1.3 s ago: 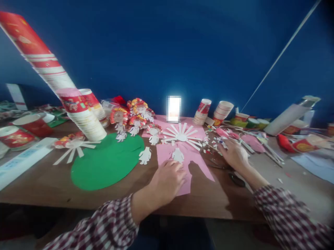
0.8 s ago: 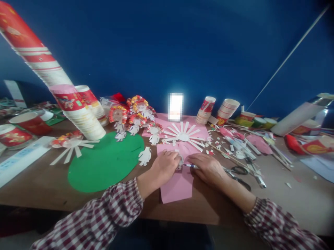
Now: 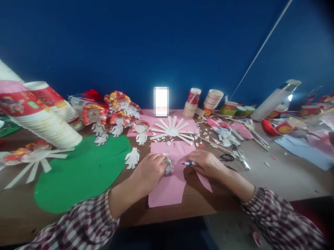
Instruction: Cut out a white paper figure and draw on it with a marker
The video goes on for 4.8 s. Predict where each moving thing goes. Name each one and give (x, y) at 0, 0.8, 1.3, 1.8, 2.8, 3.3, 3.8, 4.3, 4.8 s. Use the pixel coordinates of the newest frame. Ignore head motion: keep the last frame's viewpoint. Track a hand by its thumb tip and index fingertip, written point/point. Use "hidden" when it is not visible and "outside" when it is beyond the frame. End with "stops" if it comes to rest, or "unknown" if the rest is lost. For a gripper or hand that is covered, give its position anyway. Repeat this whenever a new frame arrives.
white marker with purple tip: (190, 164) (186, 152) (193, 131) (184, 125) (181, 156) (184, 150) (173, 142) (183, 147) (182, 145)
white paper figure cutout: (168, 164) (162, 166) (160, 168) (159, 171) (167, 164) stops
left hand: (164, 168)/(169, 165) (158, 171)/(163, 165) (157, 174)/(162, 168) (155, 177)/(162, 169) (164, 169)/(167, 166) (162, 168)/(168, 163) stops
right hand: (192, 163)/(184, 162) (182, 157)/(176, 156) (187, 139)/(184, 136) (178, 130)/(173, 128) (182, 158)/(179, 162) (182, 154)/(179, 153) (173, 147)/(166, 145) (173, 145)/(169, 144) (172, 146)/(170, 147)

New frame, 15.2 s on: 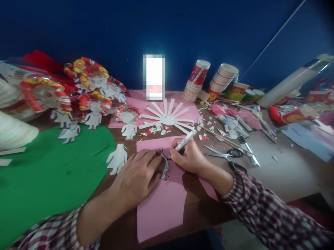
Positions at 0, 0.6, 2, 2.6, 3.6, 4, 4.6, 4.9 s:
white marker with purple tip: (184, 142) (183, 143) (191, 151) stops
right hand: (172, 152)/(175, 155) (172, 154)/(175, 156) (177, 157)/(180, 159) (176, 158)/(179, 158) (176, 160)/(179, 162) stops

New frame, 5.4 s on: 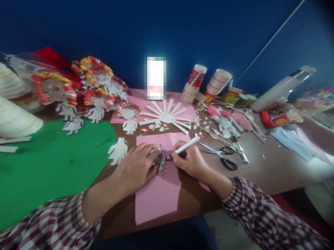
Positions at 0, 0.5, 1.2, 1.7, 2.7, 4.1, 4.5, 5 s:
white marker with purple tip: (185, 147) (185, 147) (185, 146) (185, 147) (200, 141) (184, 150) stops
right hand: (173, 155)/(174, 157) (172, 155)/(174, 157) (172, 155)/(174, 157) (172, 155)/(174, 157) (187, 139)/(187, 137) (171, 152)/(172, 154) stops

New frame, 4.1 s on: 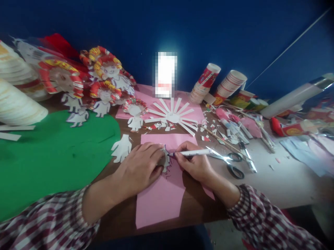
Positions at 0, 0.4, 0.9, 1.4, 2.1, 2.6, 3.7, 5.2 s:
white marker with purple tip: (190, 153) (191, 153) (191, 153) (204, 138) (186, 144) stops
right hand: (177, 154)/(178, 156) (177, 154)/(178, 156) (177, 155)/(178, 157) (190, 141)/(189, 138) (175, 149)/(175, 152) (174, 149)/(174, 153) (173, 151)/(174, 155) (173, 152)/(176, 156)

